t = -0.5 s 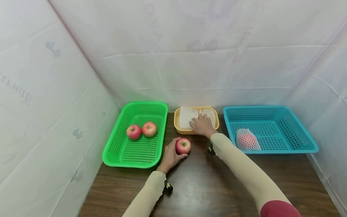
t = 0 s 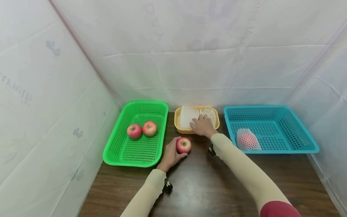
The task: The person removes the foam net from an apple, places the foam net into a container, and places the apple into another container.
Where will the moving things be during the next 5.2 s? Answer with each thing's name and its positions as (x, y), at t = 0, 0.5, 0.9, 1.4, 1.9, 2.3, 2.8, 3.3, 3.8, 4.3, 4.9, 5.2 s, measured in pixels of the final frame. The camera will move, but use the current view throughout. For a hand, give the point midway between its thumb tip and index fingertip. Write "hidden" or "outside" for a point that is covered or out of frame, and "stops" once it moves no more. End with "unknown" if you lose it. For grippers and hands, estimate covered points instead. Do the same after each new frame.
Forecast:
bare red apple: (184, 145) (184, 145) (184, 145) (184, 145) (184, 146) (185, 146) (183, 141) (177, 136) (166, 131) (155, 130) (146, 131) (143, 132)
left hand: (180, 146) (179, 146) (179, 146) (179, 146) (179, 146) (181, 146) (179, 142) (173, 136) (162, 131) (152, 130) (142, 131) (140, 132)
right hand: (187, 121) (189, 121) (191, 122) (194, 127) (196, 130) (195, 132) (193, 134) (188, 136) (184, 137) (181, 137) (177, 138) (172, 139)

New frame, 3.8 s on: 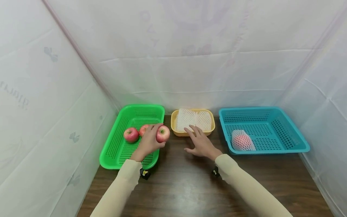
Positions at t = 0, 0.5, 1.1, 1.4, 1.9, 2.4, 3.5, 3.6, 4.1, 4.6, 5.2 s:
bare red apple: (163, 134) (152, 132) (143, 134) (140, 135) (136, 137) (133, 140) (131, 142) stops
left hand: (159, 133) (149, 132) (139, 134) (137, 135) (133, 137) (130, 139) (125, 141) (125, 141) (126, 139) (127, 140) (128, 140)
right hand: (180, 139) (178, 139) (174, 140) (169, 141) (161, 143) (154, 145) (152, 144) unknown

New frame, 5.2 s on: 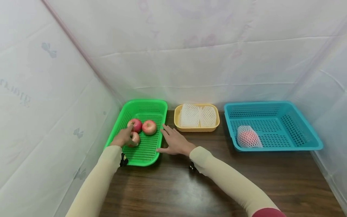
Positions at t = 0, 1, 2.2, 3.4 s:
left hand: (131, 136) (131, 132) (136, 128) (149, 119)

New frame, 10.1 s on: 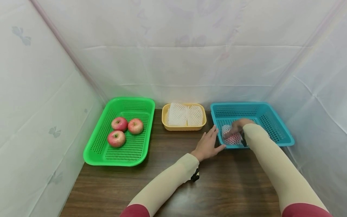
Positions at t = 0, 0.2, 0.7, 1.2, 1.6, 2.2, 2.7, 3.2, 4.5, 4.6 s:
apple wrapped in foam net: (232, 136) (232, 136) (232, 136) (231, 135) (229, 130) (228, 125) (227, 122) stops
right hand: (225, 134) (225, 134) (225, 134) (225, 133) (224, 128) (226, 125) (225, 122) stops

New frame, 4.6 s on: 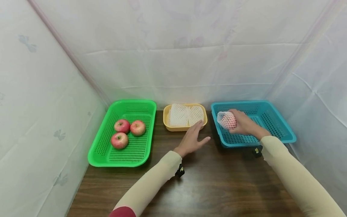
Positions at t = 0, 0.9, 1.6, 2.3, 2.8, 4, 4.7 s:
apple wrapped in foam net: (227, 120) (222, 120) (213, 122) (205, 124) (199, 126) (189, 134) (187, 138)
left hand: (203, 130) (194, 128) (188, 127) (182, 128) (179, 129) (175, 132) (172, 134)
right hand: (224, 121) (219, 121) (209, 122) (202, 124) (197, 126) (186, 135) (184, 138)

